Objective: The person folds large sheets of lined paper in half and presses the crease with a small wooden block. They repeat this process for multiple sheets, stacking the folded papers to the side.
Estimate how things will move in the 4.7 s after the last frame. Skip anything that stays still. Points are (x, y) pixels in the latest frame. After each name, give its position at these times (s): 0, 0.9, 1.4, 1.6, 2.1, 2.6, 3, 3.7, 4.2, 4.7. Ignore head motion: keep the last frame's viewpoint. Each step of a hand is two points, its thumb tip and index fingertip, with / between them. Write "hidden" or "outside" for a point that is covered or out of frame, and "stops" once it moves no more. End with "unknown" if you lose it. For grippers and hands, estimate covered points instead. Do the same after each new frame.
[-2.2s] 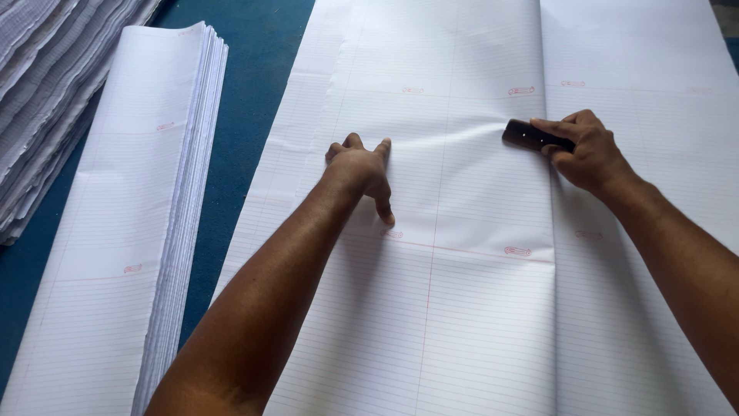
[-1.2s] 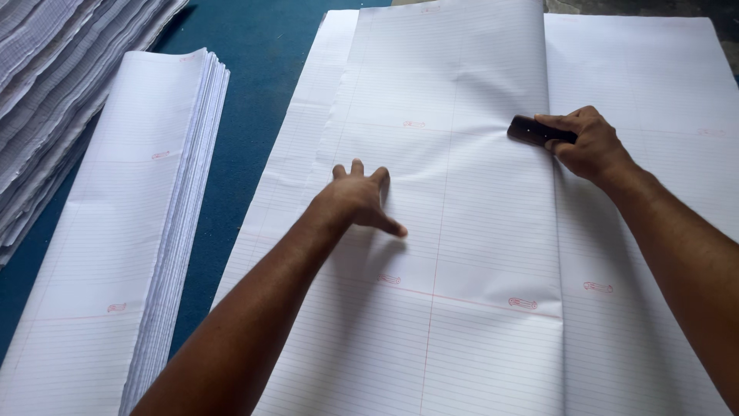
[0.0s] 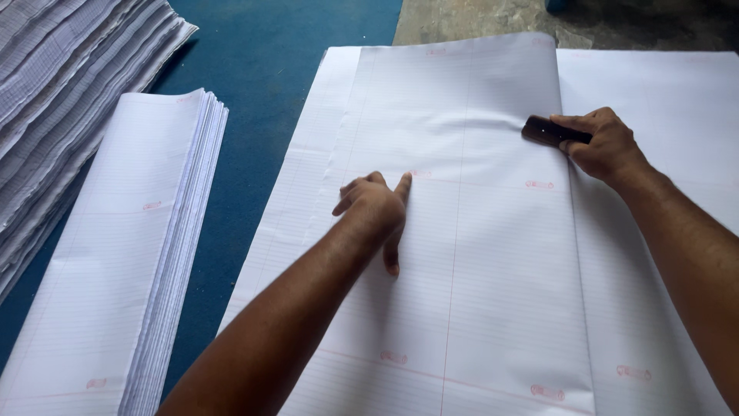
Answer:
dark wooden block: (559, 134) (558, 85) (568, 68) (563, 70) (560, 101) (567, 132) (571, 159) (575, 203) (580, 237) (592, 278)
large folded lined paper sheet: (454, 266) (458, 251) (464, 248) (463, 249) (459, 261) (463, 265) (464, 260) (461, 260) (459, 257) (463, 264)
left hand: (400, 276)/(404, 175) (395, 281)/(404, 177) (394, 284)/(405, 178) (394, 283)/(405, 175) (397, 282)/(409, 176) (401, 282)/(406, 188) (408, 272)/(403, 196) (407, 268)/(374, 214) (403, 262)/(378, 219) (406, 288)/(380, 233)
right hand: (564, 150)/(553, 124) (560, 102)/(562, 73) (567, 87)/(576, 64) (569, 89)/(571, 61) (563, 117)/(564, 87) (571, 151)/(566, 121) (577, 178)/(569, 148) (582, 221)/(570, 188) (587, 258)/(570, 220) (599, 301)/(581, 261)

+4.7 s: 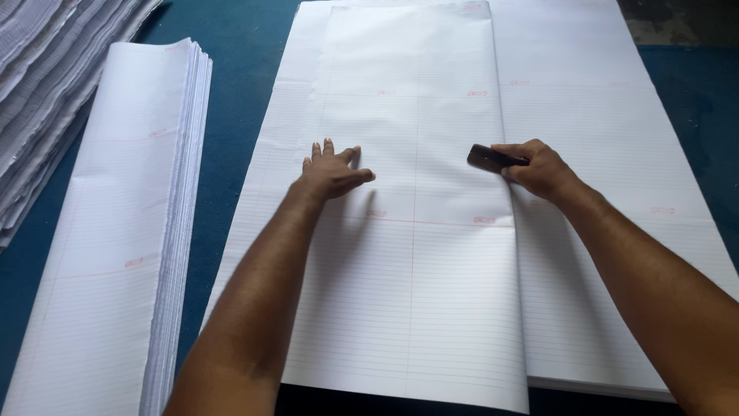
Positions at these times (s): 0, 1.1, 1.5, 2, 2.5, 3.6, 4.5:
dark wooden block: (500, 162) (499, 227) (499, 259) (502, 286) (502, 308) outside (567, 365)
large folded lined paper sheet: (416, 162) (408, 180) (406, 180) (405, 184) (402, 182) (406, 180) (410, 173)
left hand: (376, 180)/(355, 148) (359, 245)/(325, 201) (357, 242)/(319, 202) (359, 243)/(318, 211) (358, 236)/(320, 224) (357, 235)/(321, 222) (359, 231)/(317, 218)
right hand: (505, 175)/(494, 153) (510, 231)/(490, 204) (509, 261)/(489, 232) (508, 286)/(491, 259) (507, 306)/(489, 278) (521, 405)/(487, 379) (560, 358)/(543, 320)

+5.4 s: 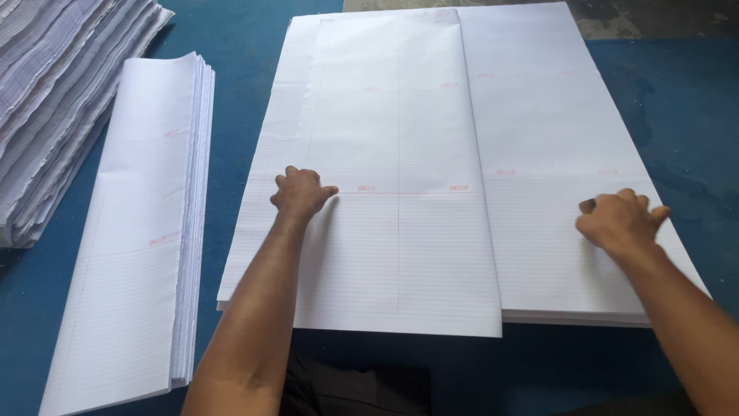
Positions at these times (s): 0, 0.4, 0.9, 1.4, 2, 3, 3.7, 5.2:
large folded lined paper sheet: (398, 148) (394, 150) (391, 154) (394, 155) (429, 154) (441, 155) (432, 155) (418, 155)
left hand: (339, 191)/(319, 190) (306, 180)/(294, 176) (290, 181)/(285, 183) (291, 181)/(288, 183) (328, 176)/(327, 178) (367, 175)/(363, 170) (365, 171)/(366, 166) (388, 171)/(369, 170)
right hand: (588, 221)/(600, 216) (493, 176)/(512, 163) (465, 165)/(483, 161) (454, 162)/(474, 164) (497, 150)/(502, 147) (486, 135)/(508, 127) (458, 158)/(463, 134) (436, 160)/(454, 131)

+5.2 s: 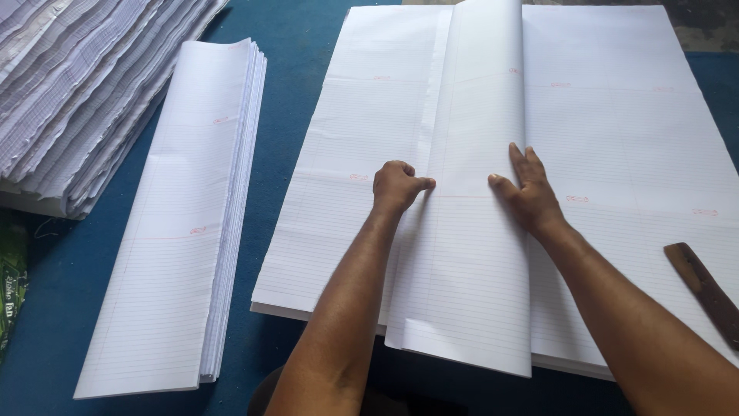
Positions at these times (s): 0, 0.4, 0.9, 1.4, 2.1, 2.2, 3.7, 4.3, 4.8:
left hand: (435, 182)/(415, 178) (431, 180)/(414, 173) (431, 182)/(417, 174) (423, 177)/(418, 172) (425, 171)/(418, 175) (424, 170)/(418, 175) (420, 174)/(415, 174) (424, 166)/(431, 160) (449, 187)/(443, 151)
right hand: (492, 176)/(515, 144) (487, 179)/(511, 146) (485, 182)/(510, 149) (482, 185)/(507, 150) (480, 186)/(505, 151) (478, 187)/(503, 151) stops

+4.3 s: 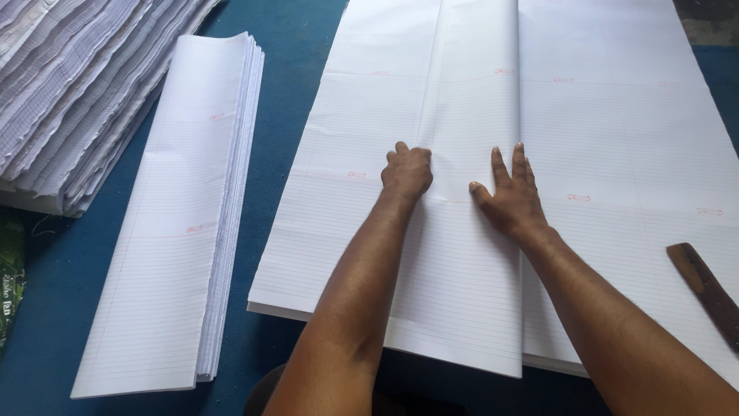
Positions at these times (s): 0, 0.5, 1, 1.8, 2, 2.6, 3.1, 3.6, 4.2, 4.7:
dark wooden block: (711, 295) (711, 295) (711, 295) (711, 295) (711, 295) (705, 296) (654, 233) (522, 143) (494, 167) (496, 169)
left hand: (421, 164)/(428, 158) (446, 186)/(441, 148) (442, 183)/(457, 146) (462, 186)/(454, 147) (462, 186)/(453, 147) (462, 188)/(453, 148) (456, 184)/(454, 145) (456, 161)/(452, 141) (460, 162)/(440, 129) (461, 145)/(442, 134)
right hand: (472, 185)/(498, 150) (471, 184)/(497, 149) (483, 170)/(498, 152) (574, 196)/(581, 183) (610, 206)/(617, 192) (688, 286)/(712, 277) (634, 228)/(648, 224) (515, 156)/(506, 136) (489, 189)/(485, 167) (488, 194)/(481, 172)

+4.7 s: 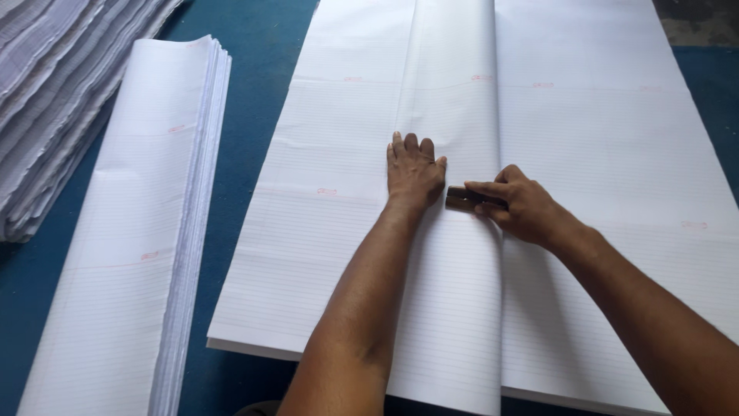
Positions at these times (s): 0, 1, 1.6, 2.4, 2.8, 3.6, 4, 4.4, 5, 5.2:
dark wooden block: (483, 202) (490, 161) (489, 130) (488, 113) (490, 106) (479, 64) (478, 46) (476, 25) (476, 7) outside
large folded lined paper sheet: (449, 179) (451, 175) (450, 176) (452, 179) (456, 185) (455, 175) (456, 173) (453, 168) stops
left hand: (445, 158)/(425, 146) (443, 158)/(417, 129) (441, 157)/(416, 130) (444, 146)/(419, 115) (448, 146)/(422, 121) (445, 148)/(418, 122) (442, 150)/(415, 122) (438, 153)/(412, 125) stops
right hand: (475, 213)/(468, 188) (483, 181)/(473, 160) (483, 155)/(477, 134) (486, 139)/(480, 121) (487, 131)/(483, 113) (486, 99)/(482, 82) (486, 82)/(482, 67) (482, 61)/(483, 46) (484, 40)/(487, 26) (486, 32)/(491, 18)

